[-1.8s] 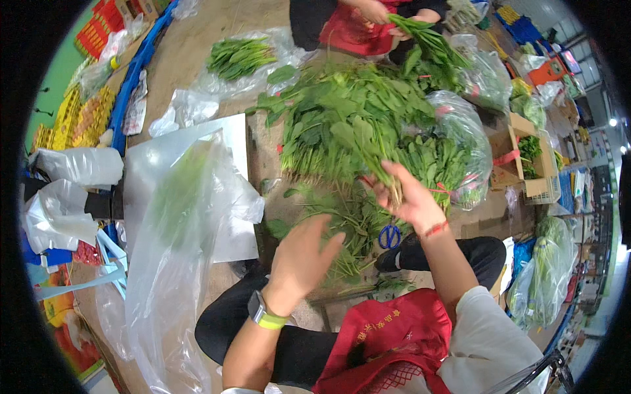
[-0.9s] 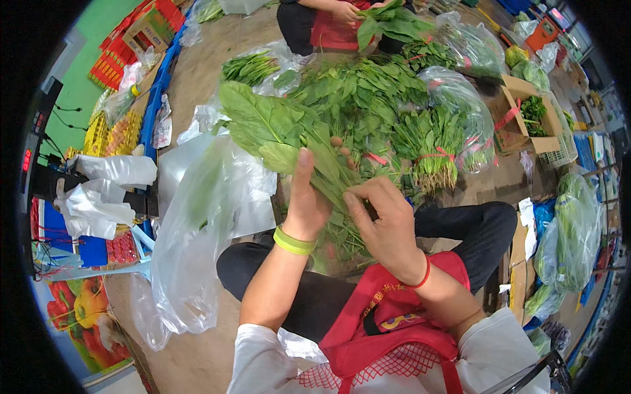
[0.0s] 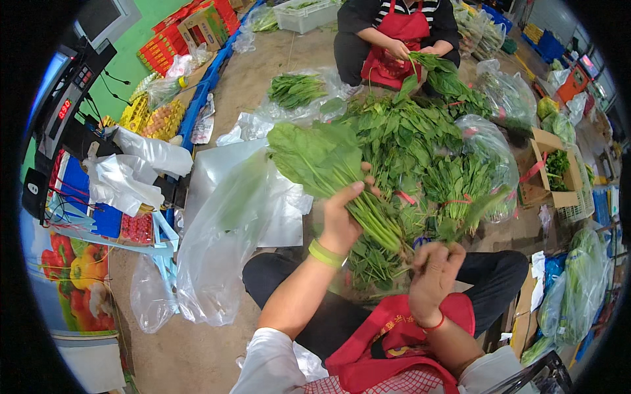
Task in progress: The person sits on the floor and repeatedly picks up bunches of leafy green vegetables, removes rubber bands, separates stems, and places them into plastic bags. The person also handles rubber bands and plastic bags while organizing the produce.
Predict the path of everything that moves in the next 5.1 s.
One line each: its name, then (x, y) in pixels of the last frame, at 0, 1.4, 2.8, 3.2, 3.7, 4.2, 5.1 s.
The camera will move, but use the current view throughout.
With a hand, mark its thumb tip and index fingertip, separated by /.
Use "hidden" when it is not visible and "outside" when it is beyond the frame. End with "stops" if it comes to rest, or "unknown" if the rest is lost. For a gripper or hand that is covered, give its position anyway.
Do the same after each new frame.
bunch of leafy greens: (335, 177) (346, 182) (326, 186) (328, 179) (323, 178) (323, 171) (352, 171)
left hand: (357, 185)/(365, 165) (345, 192)/(367, 147) (324, 188)/(338, 155) (318, 190)/(334, 145) (315, 188)/(327, 145) (328, 203)/(351, 146) (370, 202)/(374, 183)
right hand: (439, 248)/(438, 245) (421, 214)/(417, 208) (389, 227)/(396, 218) (403, 215)/(381, 205) (389, 238)/(386, 223) (411, 234)/(422, 211) (432, 200)/(431, 193)

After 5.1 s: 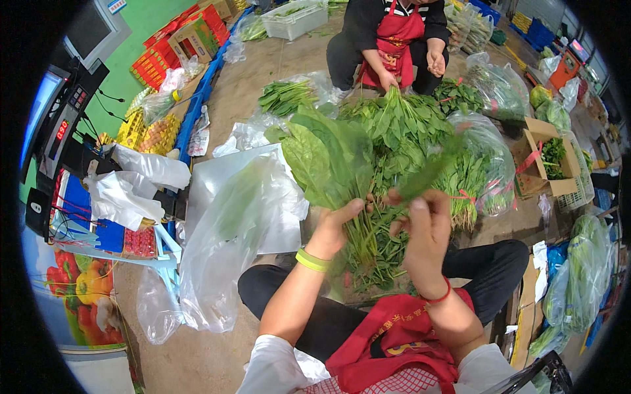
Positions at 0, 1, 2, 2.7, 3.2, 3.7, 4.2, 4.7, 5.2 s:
bunch of leafy greens: (340, 177) (327, 181) (344, 174) (314, 182) (331, 185) (374, 183) (347, 180) (341, 187) (328, 188)
left hand: (360, 206)/(364, 187) (344, 195)/(347, 173) (363, 210)/(356, 185) (327, 182)/(327, 172) (328, 182)/(346, 173) (322, 201)/(325, 200) (376, 220)/(382, 184) (363, 217)/(373, 189) (349, 195)/(351, 179)
right hand: (418, 200)/(417, 194) (375, 232)/(377, 221) (384, 201)/(391, 204) (428, 247)/(431, 239) (369, 241)/(371, 204) (396, 213)/(387, 204) (385, 234)/(394, 217) (414, 230)/(409, 224) (425, 232)/(430, 225)

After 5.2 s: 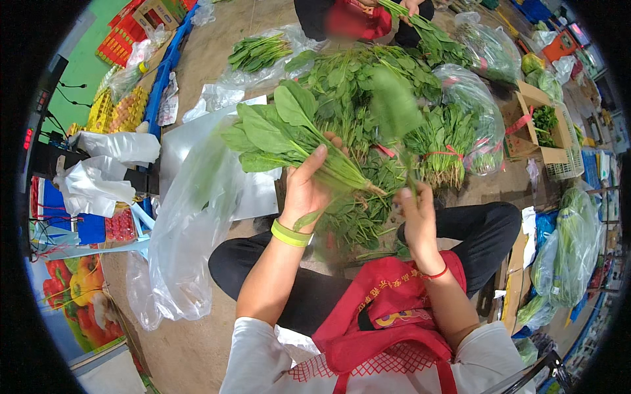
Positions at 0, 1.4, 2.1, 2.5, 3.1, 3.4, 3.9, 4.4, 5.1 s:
bunch of leafy greens: (298, 143) (318, 135) (375, 133) (354, 134) (346, 143) (365, 146) (325, 186) stops
left hand: (322, 149)/(324, 132) (365, 198)/(363, 151) (370, 201)/(345, 137) (363, 200)/(353, 147) (357, 199)/(361, 161) (349, 195)/(348, 144) (251, 168)/(309, 119) (216, 172)/(294, 104) (228, 148)/(288, 104)
right hand: (413, 192)/(419, 183) (341, 217)/(366, 166) (365, 228)/(359, 204) (377, 239)/(364, 230) (393, 220)/(351, 212) (385, 236)/(358, 208) (365, 233)/(370, 206) (375, 233)/(375, 207) (369, 239)/(373, 210)

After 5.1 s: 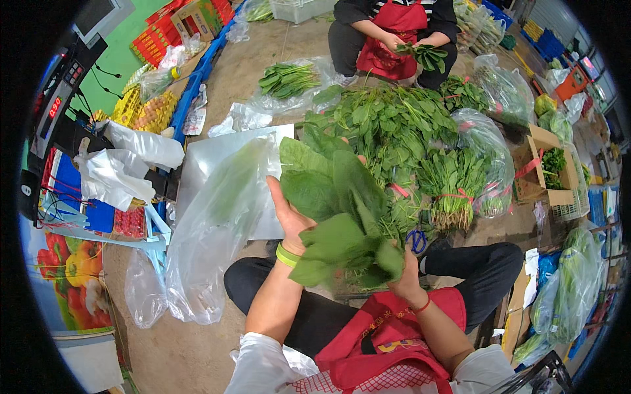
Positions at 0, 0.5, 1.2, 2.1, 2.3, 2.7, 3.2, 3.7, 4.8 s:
bunch of leafy greens: (345, 217) (380, 199) (393, 203) (377, 198) (377, 193) (371, 195) (371, 197) (367, 201) (343, 199)
left hand: (271, 172)/(328, 141) (328, 175)/(317, 151) (298, 167)/(300, 152) (394, 241)/(394, 218) (385, 248)/(388, 212) (381, 249)/(392, 197) (382, 244)/(389, 201) (375, 218)/(380, 203) (376, 208)/(375, 200)
right hand: (380, 270)/(388, 245) (409, 274)/(388, 260) (416, 253)/(388, 243) (397, 247)/(385, 241) (405, 243)/(389, 238) (401, 252)/(391, 241) (410, 243)/(404, 237) (421, 234)/(407, 221) (415, 227)/(417, 219)

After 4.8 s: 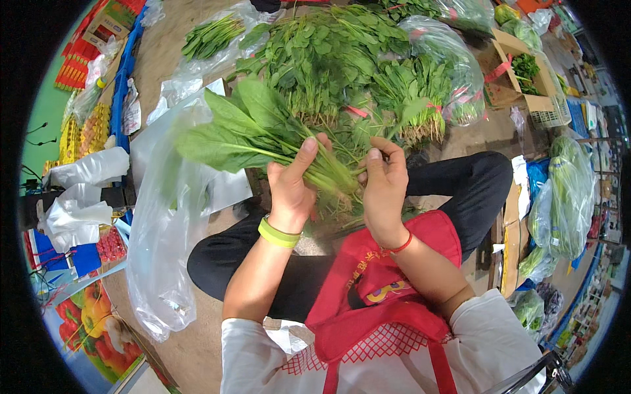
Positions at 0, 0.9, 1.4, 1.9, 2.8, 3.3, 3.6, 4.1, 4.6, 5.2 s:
bunch of leafy greens: (271, 143) (266, 129) (277, 121) (278, 115) (275, 122) (275, 114) (276, 113) (316, 120) (243, 142) (183, 173)
large clear plastic bag: (170, 215) (170, 215) (170, 215) (170, 215) (170, 215) (170, 215) (170, 215) (170, 215) (170, 215) (151, 241)
left hand: (312, 142)/(310, 132) (317, 166)/(299, 108) (326, 158)/(314, 121) (328, 164)/(317, 124) (306, 187)/(312, 118) (304, 186)/(314, 124) (316, 190)/(319, 122) (339, 188)/(342, 173) (183, 309)/(166, 331) (109, 322)/(96, 298)
right hand: (372, 152)/(372, 141) (347, 172)/(348, 155) (341, 166)/(342, 154) (340, 167)/(346, 158) (345, 172)/(348, 159) (340, 175)/(346, 161) (339, 176)/(344, 162) (341, 186)/(333, 147) (172, 205)/(166, 192) (158, 148)/(154, 147)

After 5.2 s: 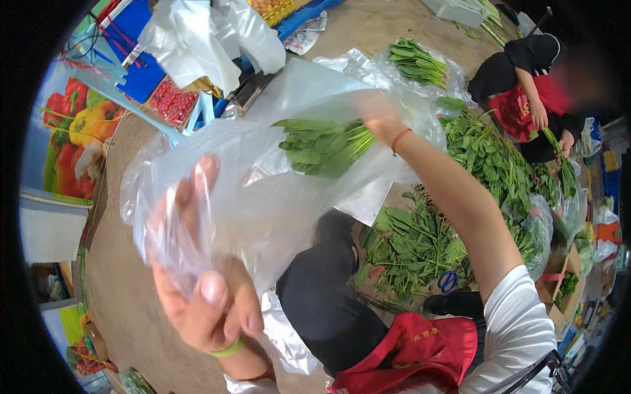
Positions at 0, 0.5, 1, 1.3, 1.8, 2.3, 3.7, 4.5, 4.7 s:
large clear plastic bag: (281, 177) (322, 147) (314, 141) (326, 174) stops
small bunch of leafy greens: hidden hidden hidden (458, 194) (458, 194) (460, 189) (458, 204) (474, 211) (478, 230)
left hand: (208, 274)/(178, 175) (282, 218)/(225, 169) (367, 246)/(303, 225) (459, 268)/(475, 250) (446, 259)/(460, 242) (450, 257)/(462, 242) (449, 261)/(462, 243) (449, 258)/(461, 242) (453, 264)/(459, 246)
right hand: (356, 108)/(350, 102) (442, 143)/(440, 134) (503, 202)/(502, 202) (444, 217)/(452, 217) (440, 193)/(453, 207) (458, 194)/(453, 198) (445, 213)/(442, 217) (470, 225)/(465, 229) (479, 246)/(471, 248)

